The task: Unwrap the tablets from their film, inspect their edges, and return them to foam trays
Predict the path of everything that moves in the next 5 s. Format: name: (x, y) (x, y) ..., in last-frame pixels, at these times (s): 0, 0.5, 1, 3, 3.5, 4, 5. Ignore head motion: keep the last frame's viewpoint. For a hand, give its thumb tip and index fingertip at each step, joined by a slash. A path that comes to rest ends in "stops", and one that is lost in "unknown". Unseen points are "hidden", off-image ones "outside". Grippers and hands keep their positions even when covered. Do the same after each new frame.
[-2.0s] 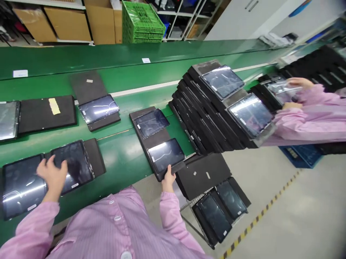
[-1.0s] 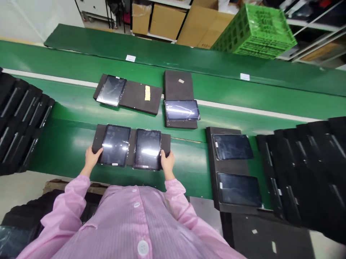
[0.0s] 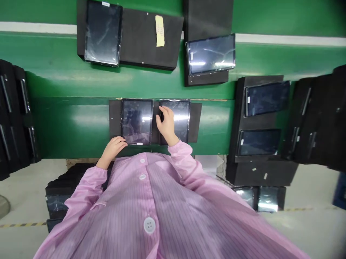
left hand: (126, 144)/(126, 144) (123, 145)/(123, 142) (126, 152)/(129, 146) (121, 127)/(116, 133) (121, 130)/(117, 134) unknown
right hand: (157, 116)/(157, 108) (149, 119)/(147, 119) (128, 160)/(121, 166) (161, 142)/(159, 140) (164, 146)/(161, 144) (152, 136)/(149, 131) (184, 102)/(183, 99)

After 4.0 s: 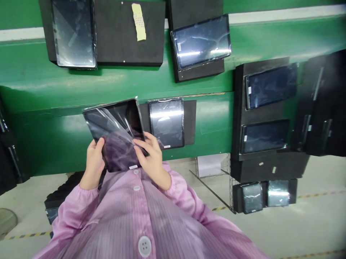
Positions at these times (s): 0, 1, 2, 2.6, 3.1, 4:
gray tablet with protective film: (116, 135) (124, 128) (124, 128) (124, 128) (124, 130) hidden
gray tablet with protective film: (167, 124) (166, 125) (165, 125) (159, 125) (160, 123) (129, 127)
right hand: (138, 146)/(133, 141) (175, 101)/(173, 98) (151, 185)/(149, 186) (185, 125)/(185, 117) (172, 134)/(180, 129) (134, 137)/(138, 138)

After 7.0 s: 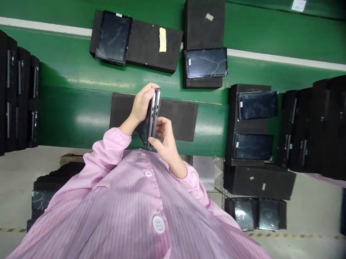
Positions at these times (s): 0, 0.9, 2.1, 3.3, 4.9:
gray tablet with protective film: (155, 119) (153, 124) (149, 107) (165, 106) (153, 103)
gray tablet with protective film: (150, 119) (147, 124) (144, 109) (156, 109) (145, 106)
left hand: (153, 85)/(159, 95) (149, 92)/(156, 103) (138, 71)/(141, 75) (174, 71)/(172, 76) (117, 85)/(134, 88)
right hand: (149, 138)/(156, 121) (143, 139)/(151, 121) (144, 140)/(147, 124) (164, 127)/(158, 123) (158, 121)/(161, 118)

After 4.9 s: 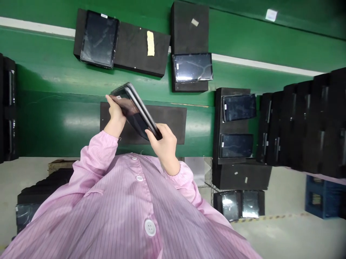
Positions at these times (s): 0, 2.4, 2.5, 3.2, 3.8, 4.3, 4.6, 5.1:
gray tablet with protective film: (142, 109) (138, 109) (141, 113) (126, 110) (123, 118) (123, 119) (123, 114) (142, 121)
gray tablet with protective film: (134, 113) (133, 111) (136, 114) (123, 114) (120, 123) (120, 125) (120, 120) (137, 124)
left hand: (104, 91)/(122, 93) (109, 74)/(123, 83) (113, 79)/(125, 86) unknown
right hand: (147, 129)/(150, 126) (138, 136)/(139, 132) (138, 137)/(139, 131) (145, 137)/(146, 122) (151, 144)/(152, 133) (152, 146)/(154, 135) (151, 143)/(153, 132) (148, 143)/(144, 132)

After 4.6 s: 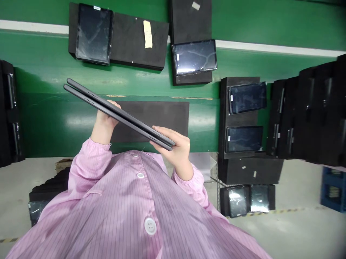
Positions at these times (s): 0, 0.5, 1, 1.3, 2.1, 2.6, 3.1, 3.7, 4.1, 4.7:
gray tablet with protective film: (121, 112) (139, 118) (141, 124) (145, 128) (140, 111) (141, 118) (144, 120) (143, 123) (136, 123) (133, 119)
gray tablet with protective film: (118, 118) (134, 122) (137, 124) (142, 128) (136, 111) (137, 119) (140, 120) (138, 123) (131, 122) hidden
left hand: (104, 96)/(106, 104) (98, 78)/(127, 96) (124, 80)/(139, 101) (134, 86)/(145, 105) (123, 67)/(134, 77) (143, 104)/(148, 90) (146, 128)/(152, 99) (143, 123)/(152, 102) (131, 118)/(136, 94) (127, 130)/(124, 120)
right hand: (150, 141)/(151, 129) (148, 141)/(143, 129) (144, 138)/(142, 128) (149, 137)/(146, 129) (135, 139)/(139, 124) (141, 118)/(144, 94) (142, 124)/(145, 97) (145, 118)/(145, 104) (139, 113)/(134, 117) (148, 121)/(146, 121)

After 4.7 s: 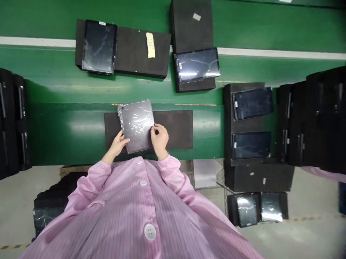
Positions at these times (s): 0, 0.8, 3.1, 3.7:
right hand: (152, 129)/(150, 129) (159, 125)/(158, 127) (116, 169)/(115, 171) (151, 126)/(150, 123)

